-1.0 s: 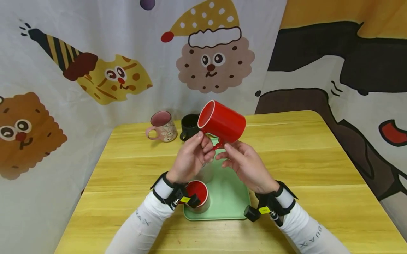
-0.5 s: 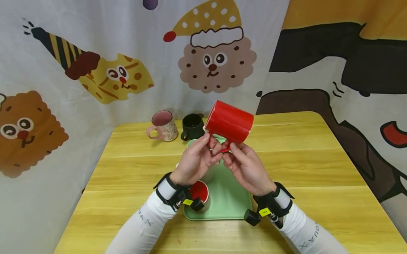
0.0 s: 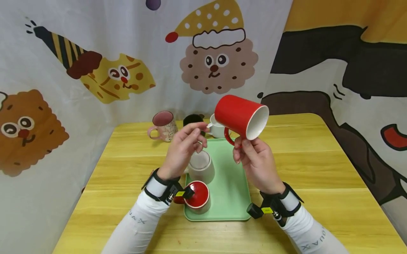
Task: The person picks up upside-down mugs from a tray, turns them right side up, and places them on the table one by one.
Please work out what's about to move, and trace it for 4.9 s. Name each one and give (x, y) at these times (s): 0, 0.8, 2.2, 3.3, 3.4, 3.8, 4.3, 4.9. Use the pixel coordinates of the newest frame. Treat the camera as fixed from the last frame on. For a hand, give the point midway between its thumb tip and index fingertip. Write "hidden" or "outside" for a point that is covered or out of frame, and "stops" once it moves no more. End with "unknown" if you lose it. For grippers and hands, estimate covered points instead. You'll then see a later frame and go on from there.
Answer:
red mug with white interior: (241, 117) (255, 106) (240, 124) stops
left hand: (205, 128) (178, 129) (180, 140) (184, 145) stops
right hand: (243, 142) (260, 127) (250, 131) (258, 127) (257, 127) stops

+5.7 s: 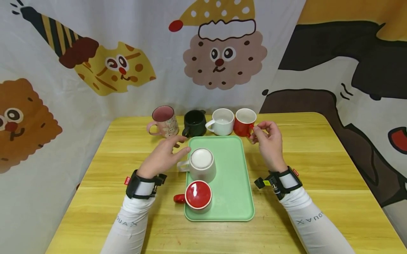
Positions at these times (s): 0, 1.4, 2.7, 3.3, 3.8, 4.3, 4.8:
large white ribbed mug: (202, 165) (202, 165) (202, 165) (202, 165) (202, 164) (205, 152) (212, 135)
left hand: (191, 145) (192, 145) (193, 146) (192, 162) (191, 167) (190, 158) (194, 149)
right hand: (259, 126) (257, 127) (255, 128) (257, 128) (258, 127) (258, 127) (250, 129)

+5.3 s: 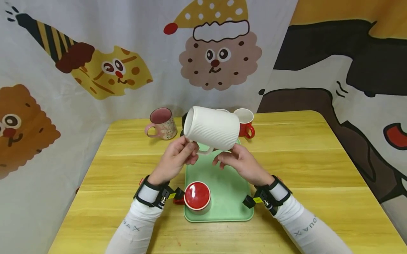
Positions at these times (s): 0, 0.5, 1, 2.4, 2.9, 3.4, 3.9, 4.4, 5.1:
large white ribbed mug: (212, 128) (216, 132) (214, 129) (278, 96) (273, 108) (270, 117) (270, 119) stops
left hand: (198, 148) (203, 153) (205, 147) (179, 132) (178, 132) (179, 132) (179, 133) (181, 135) (192, 166)
right hand: (219, 150) (215, 156) (222, 156) (286, 115) (284, 120) (282, 125) (283, 127) (284, 128) (303, 113)

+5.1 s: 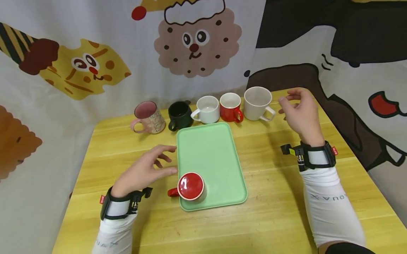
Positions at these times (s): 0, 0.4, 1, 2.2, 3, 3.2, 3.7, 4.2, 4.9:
red mug with white interior: (192, 188) (192, 188) (193, 188) (189, 132) (200, 116) (205, 117) (204, 116) (243, 86) (298, 69)
left hand: (178, 160) (180, 190) (180, 196) (176, 149) (190, 139) (195, 139) (200, 135) (182, 127) (157, 124)
right hand: (288, 94) (278, 96) (261, 106) (237, 123) (208, 135) (210, 137) (215, 139) (250, 110) (305, 87)

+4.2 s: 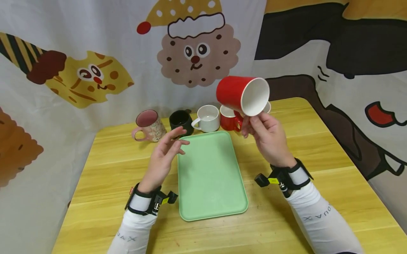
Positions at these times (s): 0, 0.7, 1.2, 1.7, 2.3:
red mug with white interior: (243, 95) (295, 79) (288, 96) (281, 105) (281, 110)
left hand: (183, 135) (159, 131) (160, 137) (163, 142) (164, 142)
right hand: (249, 118) (302, 96) (299, 105) (294, 111) (294, 116)

